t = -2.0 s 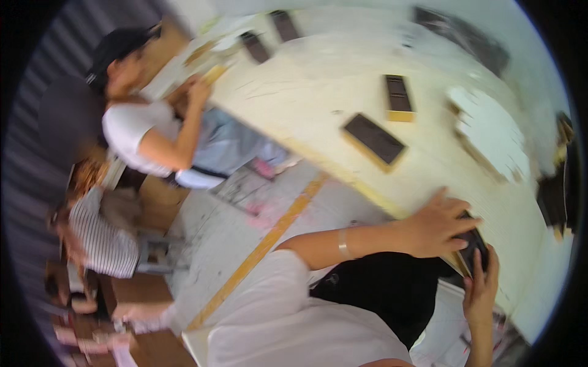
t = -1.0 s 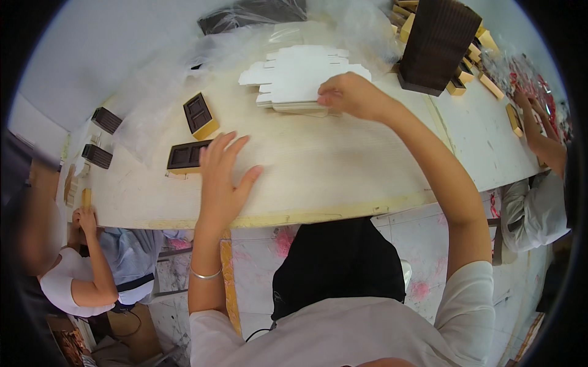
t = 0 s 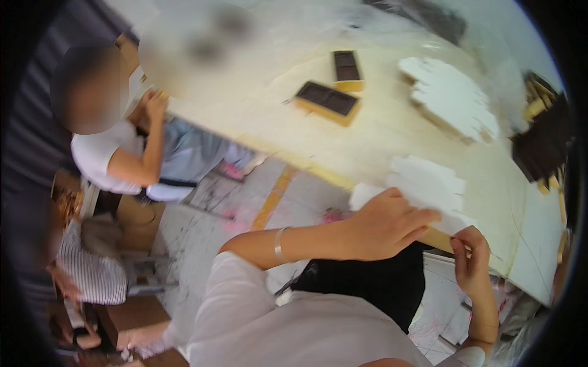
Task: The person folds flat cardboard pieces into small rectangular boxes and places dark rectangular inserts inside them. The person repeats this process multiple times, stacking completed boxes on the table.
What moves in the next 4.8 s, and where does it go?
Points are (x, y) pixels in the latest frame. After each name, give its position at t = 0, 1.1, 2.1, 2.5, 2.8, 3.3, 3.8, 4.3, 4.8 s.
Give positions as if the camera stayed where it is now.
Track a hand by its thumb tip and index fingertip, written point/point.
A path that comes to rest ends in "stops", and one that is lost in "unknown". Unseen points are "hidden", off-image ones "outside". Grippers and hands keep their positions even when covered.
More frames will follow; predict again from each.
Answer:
white and gold cardboard box blank: (418, 195) (395, 222) (407, 207) (413, 207) (418, 199) (421, 199) (427, 187) (434, 195) (418, 219)
left hand: (417, 227)/(425, 218) (398, 192)/(394, 181) (410, 184)/(419, 177) (404, 208)/(422, 200) (413, 236)/(421, 215) (423, 235)/(413, 224) (427, 226)/(422, 210) (409, 225)/(415, 206) (399, 214)/(416, 200)
right hand: (449, 238)/(453, 232) (418, 250)/(414, 225) (418, 212)/(418, 209) (415, 237)/(423, 233) (422, 234)/(431, 218) (423, 247)/(429, 222) (425, 230)/(430, 219) (444, 224)/(448, 210) (445, 230)/(441, 208)

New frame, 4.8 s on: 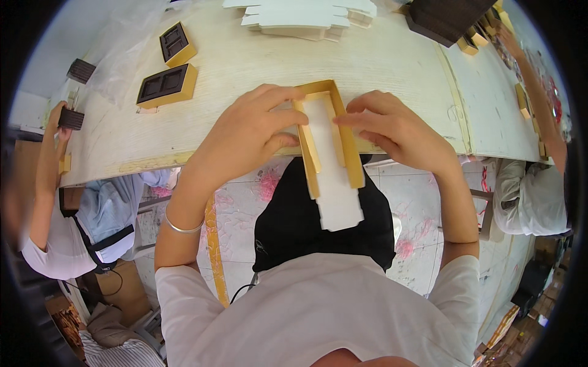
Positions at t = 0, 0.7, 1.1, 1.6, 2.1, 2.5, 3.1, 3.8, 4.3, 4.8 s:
white and gold cardboard box blank: (328, 142) (320, 115) (315, 104) (314, 98) (314, 93) (320, 97) (320, 109) (333, 107) (347, 119) (328, 135)
dark rectangular insert: hidden hidden hidden hidden hidden hidden hidden (405, 78) (351, 105) (333, 125)
left hand: (292, 149)/(303, 125) (313, 153)/(317, 134) (323, 145)/(319, 135) (331, 129)/(317, 108) (323, 132)/(320, 114) (306, 140)/(299, 125) (299, 132)/(280, 81) (305, 134)/(293, 77) (311, 137)/(307, 84) (301, 140)/(318, 88)
right hand: (362, 140)/(339, 119) (329, 158)/(339, 148) (341, 148)/(334, 130) (334, 133)/(339, 109) (338, 139)/(332, 126) (338, 139)/(325, 119) unknown

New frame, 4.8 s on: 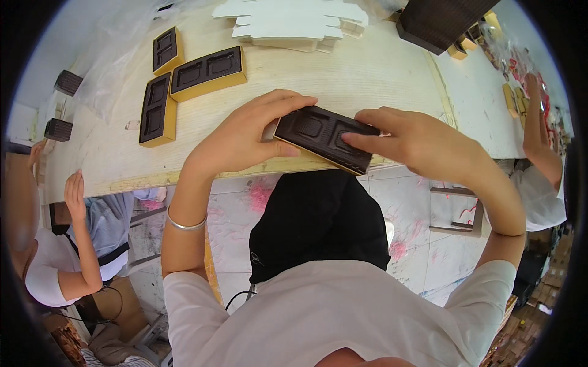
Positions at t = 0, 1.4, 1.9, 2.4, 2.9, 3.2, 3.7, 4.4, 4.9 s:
white and gold cardboard box blank: (322, 147) (490, 64) (490, 64) (490, 64) (490, 64) (490, 64) (490, 64) (490, 64) hidden
dark rectangular insert: (326, 137) (492, 63) (492, 63) (492, 63) (492, 63) (492, 63) (492, 63) (492, 63) hidden
white and gold cardboard box blank: (289, 17) (294, 13) (316, 127) (308, 118) (316, 171) (321, 153) (315, 142) (318, 146) (319, 128)
left hand: (297, 157)/(313, 103) (264, 38)/(262, 37) (327, 181)/(316, 169) (311, 159)/(301, 150) (293, 149)/(285, 123) (298, 123)/(306, 101) (298, 123)/(312, 102) (299, 157)/(321, 131) (326, 171)/(321, 152)
right hand: (382, 158)/(350, 135) (425, 71)/(429, 55) (359, 175)/(356, 155) (343, 151)/(340, 145) (340, 217)/(320, 186) (370, 197)/(364, 183) (335, 179)/(334, 170) (319, 186)/(330, 174) (334, 168)/(327, 137)

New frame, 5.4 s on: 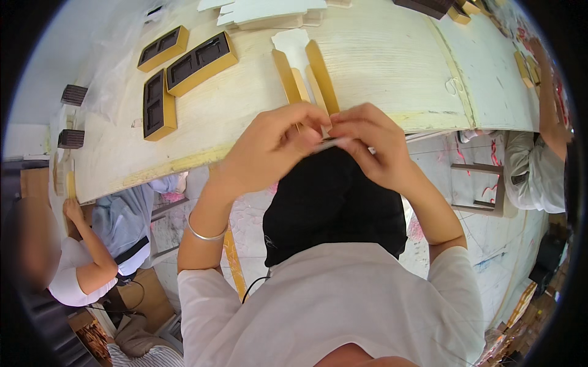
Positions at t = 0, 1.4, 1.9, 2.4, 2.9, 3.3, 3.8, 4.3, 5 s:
white and gold cardboard box blank: (309, 92) (303, 111) (295, 113) (291, 114) (290, 111) (295, 112) (309, 113) (315, 112) (297, 87)
left hand: (325, 142)/(320, 127) (292, 158)/(291, 133) (299, 163)/(299, 137) (303, 166)/(304, 158) (305, 154)/(296, 125) (309, 170)/(295, 157) (314, 159)/(297, 136) (316, 145)/(303, 99) (291, 126)/(248, 72)
right hand: (337, 149)/(331, 128) (349, 138)/(332, 120) (318, 162)/(318, 145) (350, 168)/(325, 149) (321, 155)/(321, 147) (324, 163)/(309, 149) (333, 87)/(314, 71) (331, 79)/(327, 72) unknown

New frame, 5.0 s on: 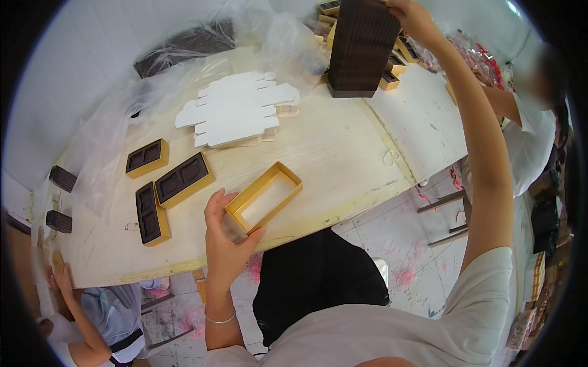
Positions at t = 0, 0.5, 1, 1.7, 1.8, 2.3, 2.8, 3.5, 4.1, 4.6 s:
white and gold cardboard box blank: (264, 196) (267, 199) (281, 207) (282, 224) (279, 224) (447, 195) hidden hidden hidden hidden
dark rectangular insert: (372, 4) (349, 74) (305, 192) (282, 216) (279, 217) (441, 185) hidden hidden hidden hidden
white and gold cardboard box blank: (237, 109) (237, 109) (237, 109) (237, 109) (237, 109) (237, 109) (237, 109) (223, 101) (272, 210) (267, 208)
left hand: (264, 228)/(224, 189) (265, 229)/(231, 186) (270, 233)/(247, 187) (282, 244)/(262, 192) (281, 243)/(260, 192) (267, 243)/(250, 198) (271, 237)/(253, 205) (251, 228)/(224, 201) (275, 252)/(266, 241) (265, 237)/(243, 217)
right hand: (389, 10)/(388, 4) outside (277, 176)/(300, 167) (331, 221)/(301, 204) (323, 242)/(296, 212) (461, 180)/(444, 163) (277, 115)/(273, 87) (266, 114)/(262, 106) (304, 249)/(298, 233) (282, 233)/(276, 229)

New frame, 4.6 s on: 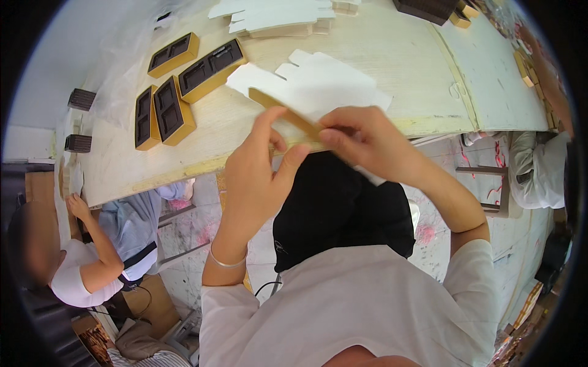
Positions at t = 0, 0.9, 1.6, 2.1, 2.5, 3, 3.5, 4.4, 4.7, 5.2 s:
white and gold cardboard box blank: (311, 108) (342, 126) (333, 122) (338, 112) (340, 113) (336, 100) (334, 101) (323, 117) (322, 111) (315, 107)
left hand: (304, 140)/(279, 113) (310, 115)/(320, 93) (315, 149)/(334, 124) (351, 160)/(341, 142) (353, 156)/(337, 141) (340, 127)/(329, 112) (341, 150)/(336, 140) (319, 167)/(317, 135) (324, 157)/(314, 139) (331, 152)/(320, 148)
right hand: (325, 139)/(317, 134) (358, 165)/(357, 155) (347, 157)/(353, 144) (360, 158)/(365, 138) (360, 174)/(356, 156) (355, 149)/(359, 129) (355, 154)/(347, 140) (379, 121)/(359, 101) (361, 144)/(354, 132) (369, 164)/(349, 134)

